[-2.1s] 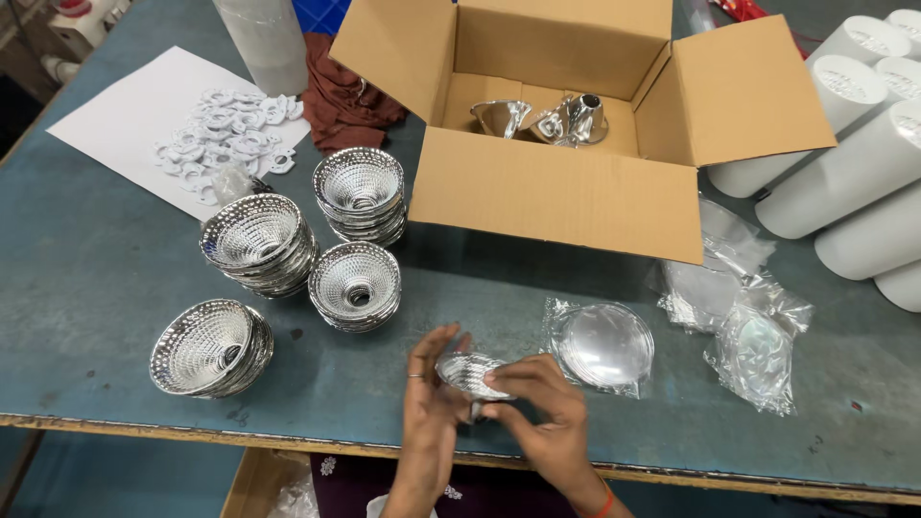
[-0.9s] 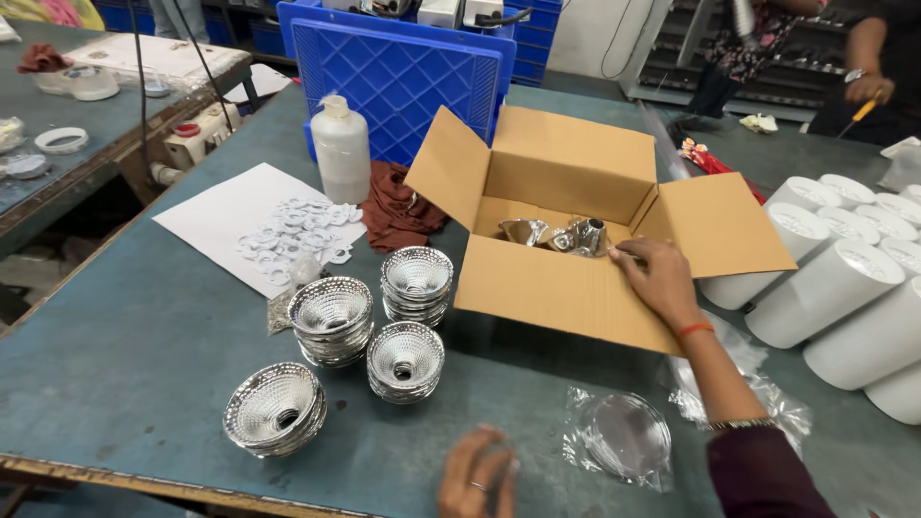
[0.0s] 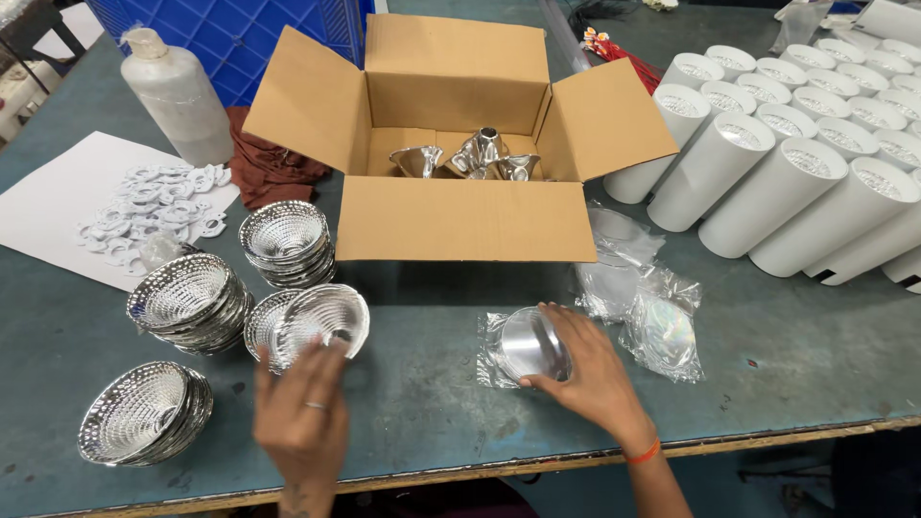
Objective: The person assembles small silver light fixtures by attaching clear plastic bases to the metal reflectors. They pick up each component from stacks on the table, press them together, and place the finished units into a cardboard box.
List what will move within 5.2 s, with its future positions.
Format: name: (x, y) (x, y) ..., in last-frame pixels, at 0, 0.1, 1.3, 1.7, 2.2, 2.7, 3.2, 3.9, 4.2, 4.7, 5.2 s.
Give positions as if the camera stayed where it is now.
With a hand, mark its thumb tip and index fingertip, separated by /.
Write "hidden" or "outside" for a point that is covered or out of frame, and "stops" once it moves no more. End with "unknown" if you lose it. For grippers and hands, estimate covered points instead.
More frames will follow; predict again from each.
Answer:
dimpled silver reflector cup: (322, 325) (350, 332) (397, 352) (399, 354) (452, 398) (439, 406) (432, 401) (436, 408) (439, 407) stops
clear plastic disc: (534, 345) (537, 343) (523, 355) (527, 371) (477, 403) (472, 402) (482, 386) (459, 410) (459, 415) (458, 421) (453, 414)
left hand: (331, 367)/(341, 345) (361, 374)/(371, 354) (402, 426)/(391, 409) (415, 397)/(393, 372) (453, 442)/(436, 401) (452, 450)/(434, 366) (417, 426)/(423, 360) (410, 424)/(424, 368) (416, 422)/(425, 366) (425, 435)/(440, 375) (444, 448)/(433, 363)
right hand: (523, 382)/(546, 306) (526, 379)/(548, 303) (491, 401)/(544, 318) (486, 421)/(533, 321) (462, 460)/(471, 351) (449, 459)/(456, 344) (453, 452)/(481, 341) (442, 481)/(442, 376) (445, 488)/(447, 369) (445, 494)/(439, 377) (446, 483)/(436, 370)

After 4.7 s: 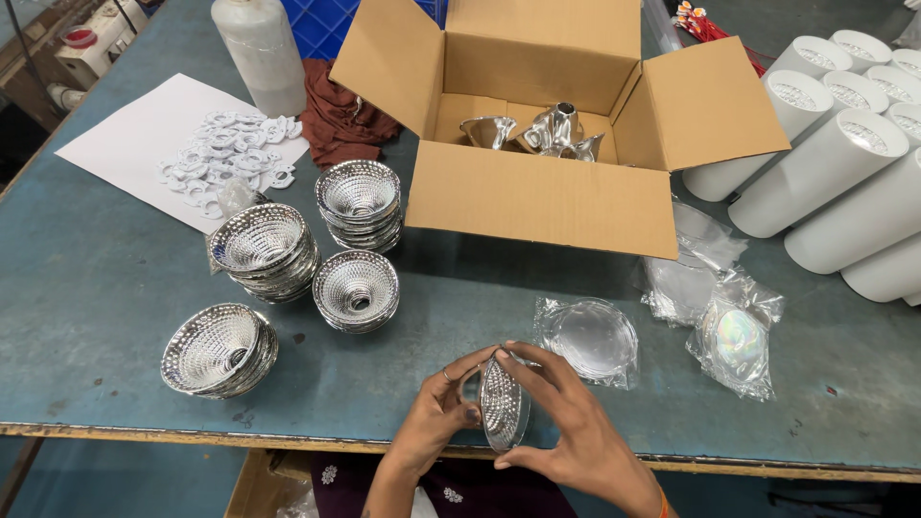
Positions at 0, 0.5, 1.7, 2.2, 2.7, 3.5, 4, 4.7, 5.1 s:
dimpled silver reflector cup: (497, 396) (492, 391) (452, 348) (446, 361) (458, 358) (482, 372) (484, 368) (488, 374) (473, 385)
clear plastic disc: (509, 401) (504, 393) (455, 347) (448, 359) (460, 355) (483, 359) (484, 356) (489, 358) (477, 366)
left hand: (479, 411)/(493, 352) (492, 425)/(488, 339) (429, 348)/(448, 312) (400, 342)/(460, 327) (428, 354)/(442, 319) (481, 376)/(483, 360) (486, 369)/(485, 365) (479, 366)/(485, 367) (450, 360)/(452, 352)
right hand: (494, 472)/(500, 355) (495, 461)/(497, 348) (467, 378)/(455, 349) (462, 393)/(459, 360) (471, 392)/(465, 361) (503, 376)/(492, 359) (499, 372)/(493, 364) (500, 365)/(496, 361) (499, 390)/(495, 359)

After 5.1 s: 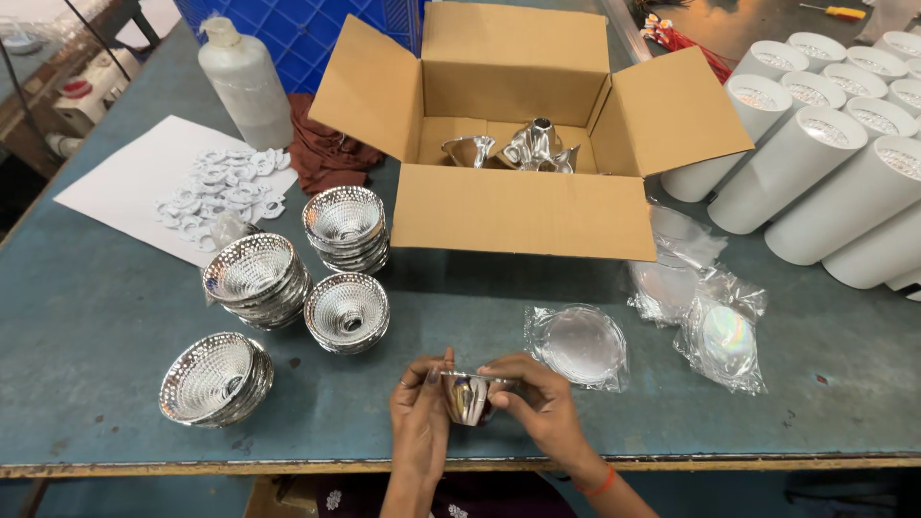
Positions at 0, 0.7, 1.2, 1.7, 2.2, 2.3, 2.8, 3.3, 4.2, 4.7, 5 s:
dimpled silver reflector cup: (466, 394) (471, 383) (590, 133) (598, 162) (607, 156) stops
clear plastic disc: (469, 376) (471, 373) (591, 126) (598, 154) (606, 145) stops
dimpled silver reflector cup: (347, 309) (347, 309) (347, 309) (347, 309) (347, 309) (347, 309) (344, 306) (341, 310) (340, 313) (374, 308) (492, 371)
left hand: (440, 370)/(443, 363) (452, 364)/(459, 333) (454, 365)/(471, 344) (455, 376)/(456, 359) (365, 331)/(325, 316) (366, 330)/(336, 321) (371, 330)/(348, 323) (371, 338)/(368, 331) (366, 341)/(365, 330) (389, 352)/(401, 334) (485, 406)/(498, 396)
right hand: (489, 396)/(484, 366) (486, 384)/(471, 362) (577, 151)/(576, 133) (602, 197)/(597, 167) (606, 345)/(613, 321) (598, 354)/(608, 324) (565, 374)/(590, 307) (571, 369)/(597, 300) (576, 373)/(609, 305) (574, 377)/(611, 305) (568, 389)/(611, 305)

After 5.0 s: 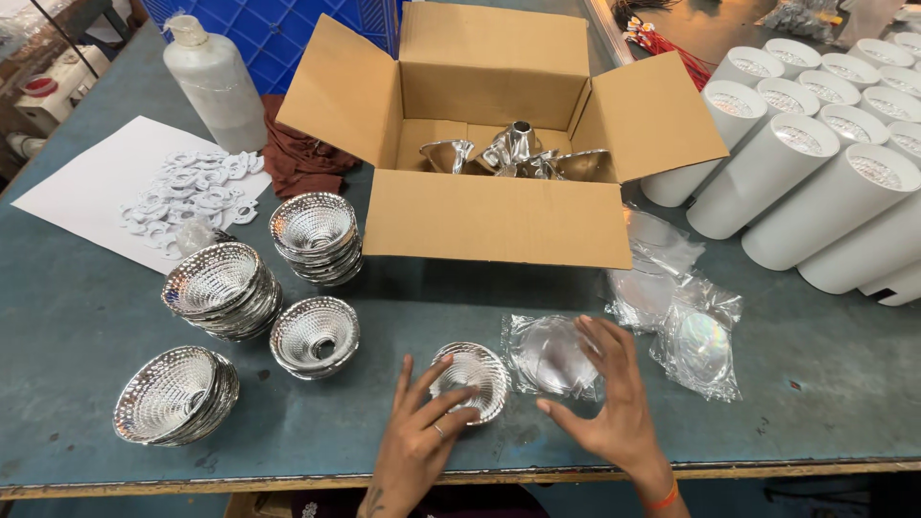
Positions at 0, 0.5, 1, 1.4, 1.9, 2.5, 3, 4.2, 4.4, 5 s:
clear plastic disc: (563, 361) (543, 382) (474, 415) (473, 412) (485, 432) (482, 428) (484, 435) (481, 388) (466, 386) (462, 398)
left hand: (459, 419)/(472, 409) (472, 438)/(459, 391) (458, 395)/(441, 361) (416, 409)/(417, 382) (459, 419)/(434, 383) (447, 420)/(422, 386) (448, 420)/(423, 389) (464, 438)/(420, 359) (477, 433)/(426, 341) (452, 431)/(447, 358)
right hand: (542, 403)/(585, 318) (525, 426)/(523, 357) (467, 461)/(483, 378) (505, 449)/(480, 376) (510, 403)/(496, 391) (520, 390)/(511, 383) (524, 398)/(530, 417) (474, 437)/(491, 330) (468, 436)/(481, 332) (449, 457)/(456, 345)

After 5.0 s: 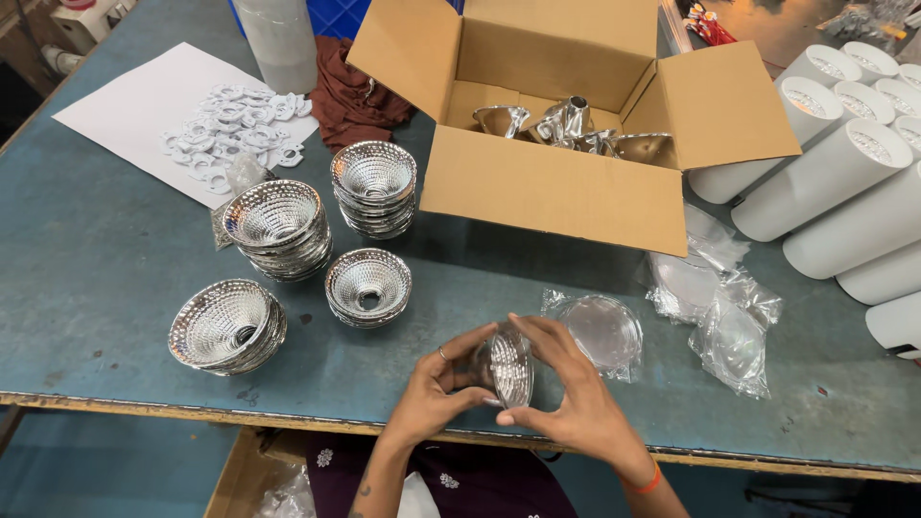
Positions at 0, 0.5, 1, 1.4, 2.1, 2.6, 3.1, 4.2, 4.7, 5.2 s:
dimpled silver reflector cup: (501, 368) (502, 377) (494, 372) (499, 373) (502, 383) (500, 375) (491, 362) (503, 398) (504, 405) (503, 410)
clear plastic disc: (514, 368) (517, 378) (497, 371) (500, 373) (500, 389) (497, 381) (482, 370) (500, 404) (502, 410) (501, 415)
left hand: (493, 399)/(493, 328) (489, 399)/(495, 337) (498, 393)/(495, 325) (496, 383)/(500, 333) (502, 392)/(505, 340) (496, 390)/(495, 336) (486, 380)/(478, 330) (509, 374)/(512, 343) (515, 384)/(509, 348) (516, 379)/(510, 354)
right hand: (497, 424)/(511, 315) (502, 435)/(508, 324) (496, 414)/(498, 333) (502, 408)/(517, 333) (499, 364)/(499, 355) (503, 366)/(503, 345) (526, 374)/(527, 346) (511, 379)/(505, 359) (510, 374)/(505, 362) (512, 375)/(511, 371)

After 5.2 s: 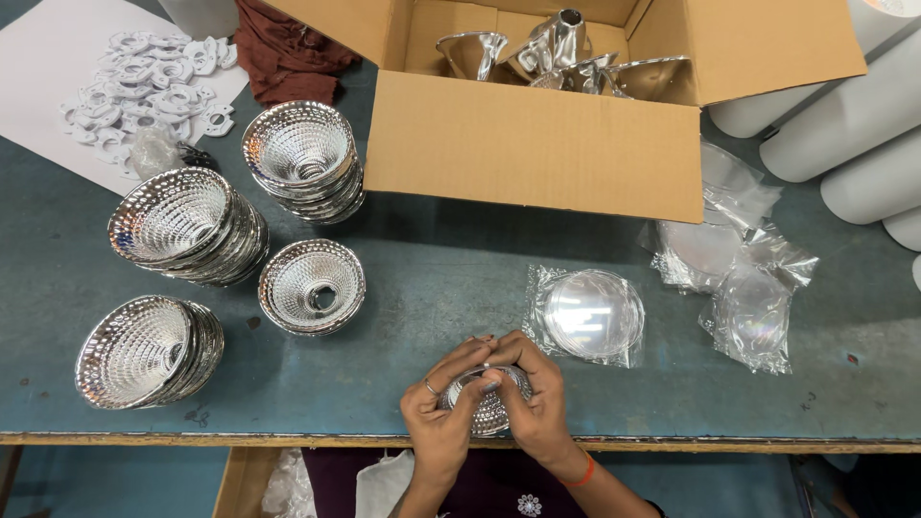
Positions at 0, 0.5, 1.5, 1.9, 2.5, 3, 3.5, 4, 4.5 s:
dimpled silver reflector cup: (486, 400) (459, 364) (464, 350) (565, 47) (621, 27) (626, 66) stops
clear plastic disc: (486, 401) (459, 367) (464, 356) (565, 47) (621, 27) (626, 64) stops
clear plastic disc: (593, 314) (593, 314) (593, 314) (593, 314) (593, 314) (593, 314) (593, 314) (593, 316) (611, 328)
left hand: (494, 378)/(487, 349) (431, 353)/(444, 314) (472, 377)/(458, 324) (455, 358)/(467, 320) (462, 338)/(476, 317) (448, 348)/(459, 327) unknown
right hand: (490, 371)/(489, 368) (486, 381)/(489, 334) (473, 406)/(463, 349) (533, 99)/(526, 55) (589, 61)/(604, 12) (697, 123)/(699, 106) (600, 370)/(628, 281) (582, 374)/(625, 287) (596, 368)/(662, 284)

